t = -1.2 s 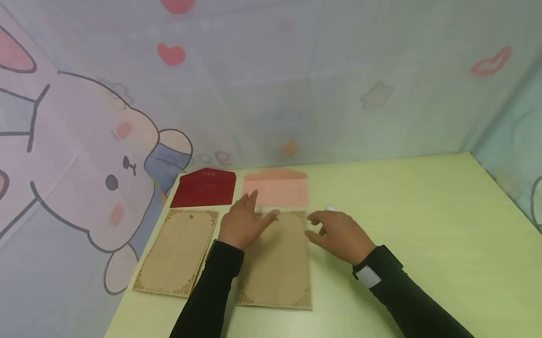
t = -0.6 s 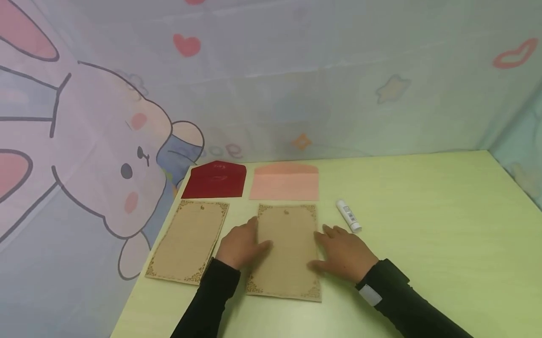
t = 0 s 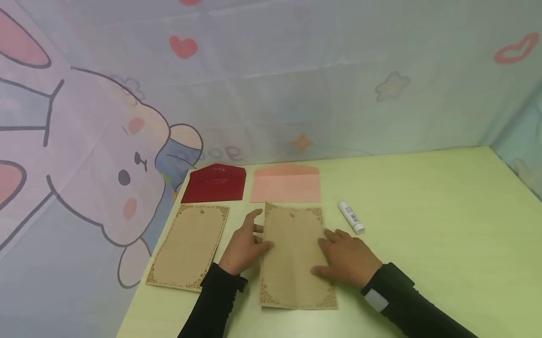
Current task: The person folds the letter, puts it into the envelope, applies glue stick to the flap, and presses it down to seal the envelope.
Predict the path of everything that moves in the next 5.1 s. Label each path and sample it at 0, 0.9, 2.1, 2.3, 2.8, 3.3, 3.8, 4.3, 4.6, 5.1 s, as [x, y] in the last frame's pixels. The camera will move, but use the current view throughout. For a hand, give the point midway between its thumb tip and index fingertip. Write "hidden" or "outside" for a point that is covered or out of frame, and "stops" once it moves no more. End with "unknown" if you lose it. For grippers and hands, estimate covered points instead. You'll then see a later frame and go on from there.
tan letter paper with ornate border: [296, 256] [320, 236] [318, 231] [321, 228] [326, 222] [325, 230] [326, 229] [328, 234] [325, 234] [321, 226]
left hand: [275, 222] [302, 225] [299, 227] [302, 224] [299, 218] [294, 208] [298, 208] [310, 212] [305, 210] [300, 206]
right hand: [320, 249] [332, 225] [354, 225] [347, 222] [359, 218] [358, 207] [356, 205] [331, 204] [333, 214] [338, 204]

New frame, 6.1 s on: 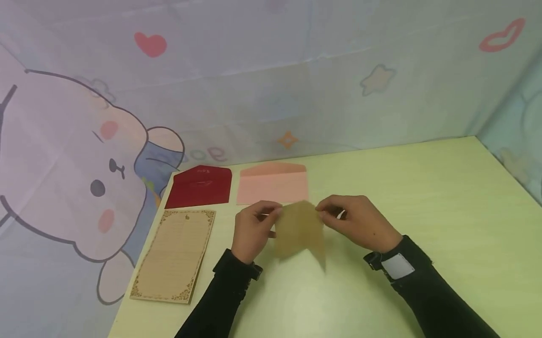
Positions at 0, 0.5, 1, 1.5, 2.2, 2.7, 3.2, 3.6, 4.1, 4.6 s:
tan letter paper with ornate border: [300, 229] [310, 236] [303, 241] [305, 246] [314, 226] [307, 240] [301, 229] [301, 233] [301, 234] [316, 233]
left hand: [288, 207] [303, 212] [298, 215] [303, 217] [298, 220] [302, 219] [289, 213] [291, 214] [289, 215] [279, 197]
right hand: [321, 211] [313, 217] [319, 219] [308, 217] [317, 205] [317, 221] [326, 207] [330, 223] [325, 221] [332, 231]

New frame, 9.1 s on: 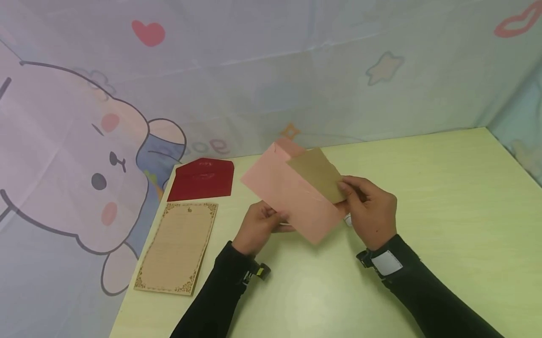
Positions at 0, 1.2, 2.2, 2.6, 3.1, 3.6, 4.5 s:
pink envelope: [294, 192] [297, 195] [300, 196] [300, 195] [288, 186] [291, 203] [282, 225]
left hand: [297, 208] [298, 210] [301, 213] [302, 212] [296, 201] [284, 208] [251, 231]
right hand: [340, 181] [329, 190] [320, 199] [319, 198] [340, 186] [329, 203] [319, 215]

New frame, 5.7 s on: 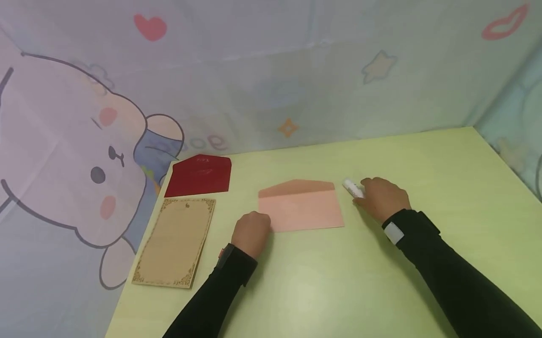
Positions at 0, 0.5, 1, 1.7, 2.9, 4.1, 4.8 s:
white glue stick: [354, 190] [339, 195] [319, 204] [314, 212] [312, 222] [300, 208] [299, 206]
left hand: [269, 224] [302, 205] [318, 208] [320, 213] [316, 222] [309, 206] [306, 204]
right hand: [359, 196] [335, 201] [319, 203] [317, 212] [326, 213] [362, 189] [310, 213]

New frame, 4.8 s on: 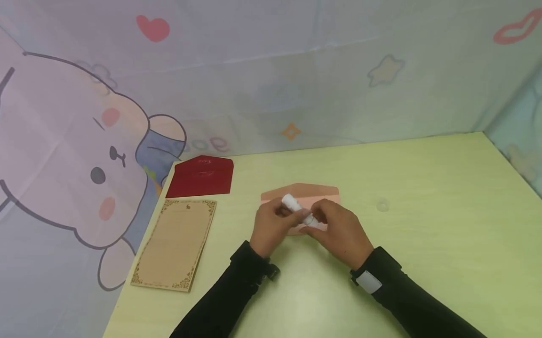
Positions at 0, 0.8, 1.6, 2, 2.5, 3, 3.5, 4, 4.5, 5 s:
white glue stick: [300, 211] [298, 210] [301, 211] [300, 207] [301, 208] [304, 208] [309, 185] [296, 190] [304, 189] [313, 180]
left hand: [308, 209] [305, 210] [311, 205] [310, 206] [309, 206] [312, 204] [297, 224] stops
right hand: [311, 218] [304, 219] [312, 215] [309, 213] [311, 211] [309, 209] [313, 185] [300, 193] [308, 194] [314, 185]

